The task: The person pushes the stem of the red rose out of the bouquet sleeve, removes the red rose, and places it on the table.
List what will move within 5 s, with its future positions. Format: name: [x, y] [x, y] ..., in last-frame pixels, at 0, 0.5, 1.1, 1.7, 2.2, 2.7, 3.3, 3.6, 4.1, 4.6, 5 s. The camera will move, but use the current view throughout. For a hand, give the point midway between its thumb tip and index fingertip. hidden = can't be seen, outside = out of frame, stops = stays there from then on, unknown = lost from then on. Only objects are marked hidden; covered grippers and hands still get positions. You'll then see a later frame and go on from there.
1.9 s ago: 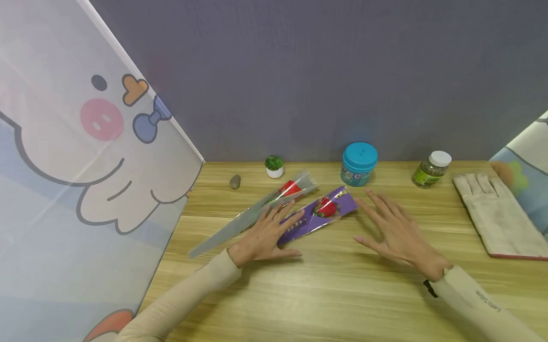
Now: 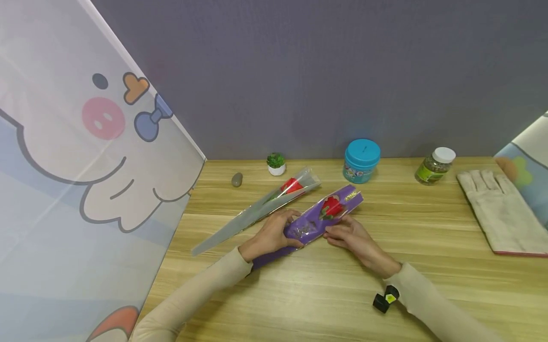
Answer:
purple bouquet sleeve: [303, 231] [313, 236] [319, 239] [322, 237] [333, 228] [344, 214] [347, 205] stops
long-stemmed red rose: [332, 207] [337, 201] [341, 197] [342, 193] [354, 182] [371, 167] [375, 161] [375, 161] stops
left hand: [303, 234] [309, 234] [321, 236] [323, 238] [325, 251] [325, 258] stops
right hand: [332, 227] [337, 219] [337, 218] [339, 215] [348, 205] [364, 191] [368, 184] [368, 184] [368, 188] stops

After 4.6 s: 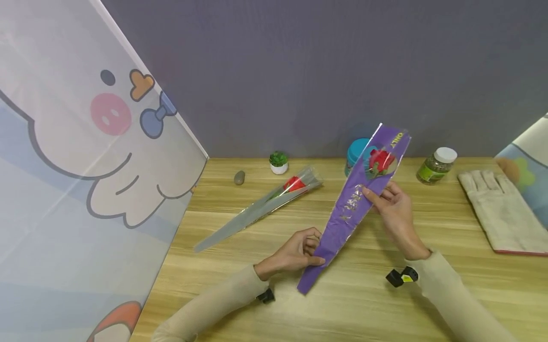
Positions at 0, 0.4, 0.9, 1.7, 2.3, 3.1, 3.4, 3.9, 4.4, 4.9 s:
long-stemmed red rose: [381, 161] [382, 161] [382, 159] [379, 146] [379, 145] [385, 141] [394, 133] [408, 126] [406, 126] [400, 129]
left hand: [326, 260] [326, 257] [329, 252] [329, 249] [332, 250] [335, 254] [334, 260] [334, 260] [334, 247] [336, 241]
right hand: [372, 186] [370, 189] [363, 194] [357, 201] [358, 203] [362, 198] [369, 192] [379, 185] [377, 186] [372, 189]

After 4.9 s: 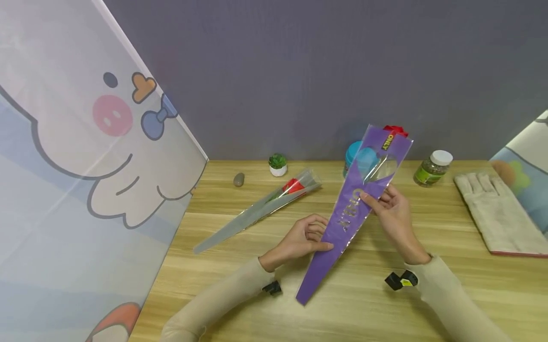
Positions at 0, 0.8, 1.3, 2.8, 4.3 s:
purple bouquet sleeve: [350, 210] [349, 214] [349, 215] [342, 218] [340, 220]
long-stemmed red rose: [396, 131] [393, 135] [395, 136] [386, 134] [383, 129]
right hand: [369, 190] [367, 195] [367, 196] [352, 208] [351, 210]

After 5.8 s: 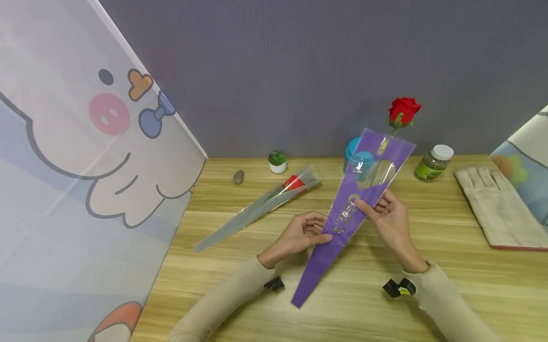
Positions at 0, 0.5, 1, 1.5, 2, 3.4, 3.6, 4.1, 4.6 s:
purple bouquet sleeve: [346, 215] [345, 218] [344, 217] [344, 220] [348, 221] [342, 230] [340, 231] [332, 232] [327, 232]
long-stemmed red rose: [403, 112] [397, 118] [397, 121] [400, 129] hidden [416, 146] [418, 144] [440, 133] [448, 121]
left hand: [332, 234] [334, 236] [333, 235] [332, 238] [333, 243] [330, 237] [329, 238] [319, 240] [315, 239]
right hand: [364, 197] [362, 201] [363, 201] [392, 186] unknown

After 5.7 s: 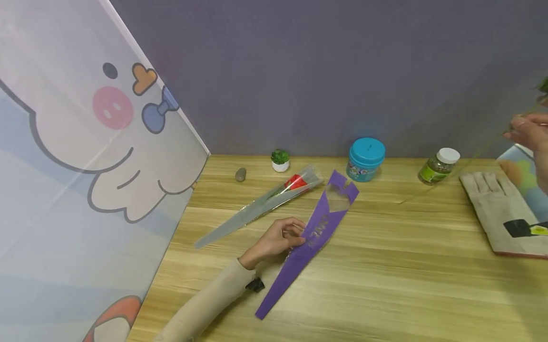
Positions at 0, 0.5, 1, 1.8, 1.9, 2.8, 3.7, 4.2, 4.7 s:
purple bouquet sleeve: [314, 235] [321, 239] [321, 240] [322, 239] [322, 239] [320, 245] stops
long-stemmed red rose: hidden [439, 190] [413, 224] [402, 239] stops
left hand: [307, 239] [306, 243] [307, 246] [307, 246] [307, 246] [289, 228] [254, 199] [256, 201] [260, 208]

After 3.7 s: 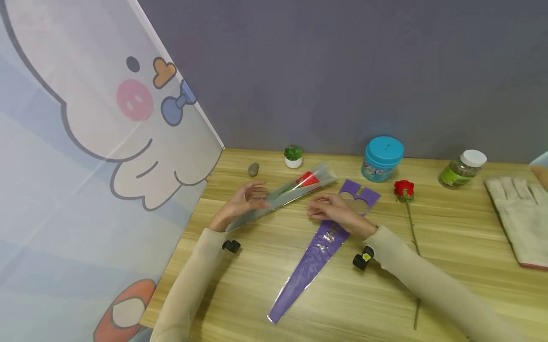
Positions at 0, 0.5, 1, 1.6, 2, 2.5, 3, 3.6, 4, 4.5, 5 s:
red rose in gray sleeve: [276, 199] [276, 199] [278, 200] [282, 204] [290, 205] [301, 208] [314, 215] [335, 216] [351, 204] [364, 192] [369, 185]
left hand: [265, 194] [267, 197] [271, 203] [278, 206] [285, 205] [299, 205] [315, 210] [329, 221] [336, 235] [337, 241] [338, 244]
right hand: [312, 204] [302, 199] [303, 198] [306, 197] [311, 193] [321, 186] [334, 188] [357, 188] [374, 178] [391, 165] [396, 160]

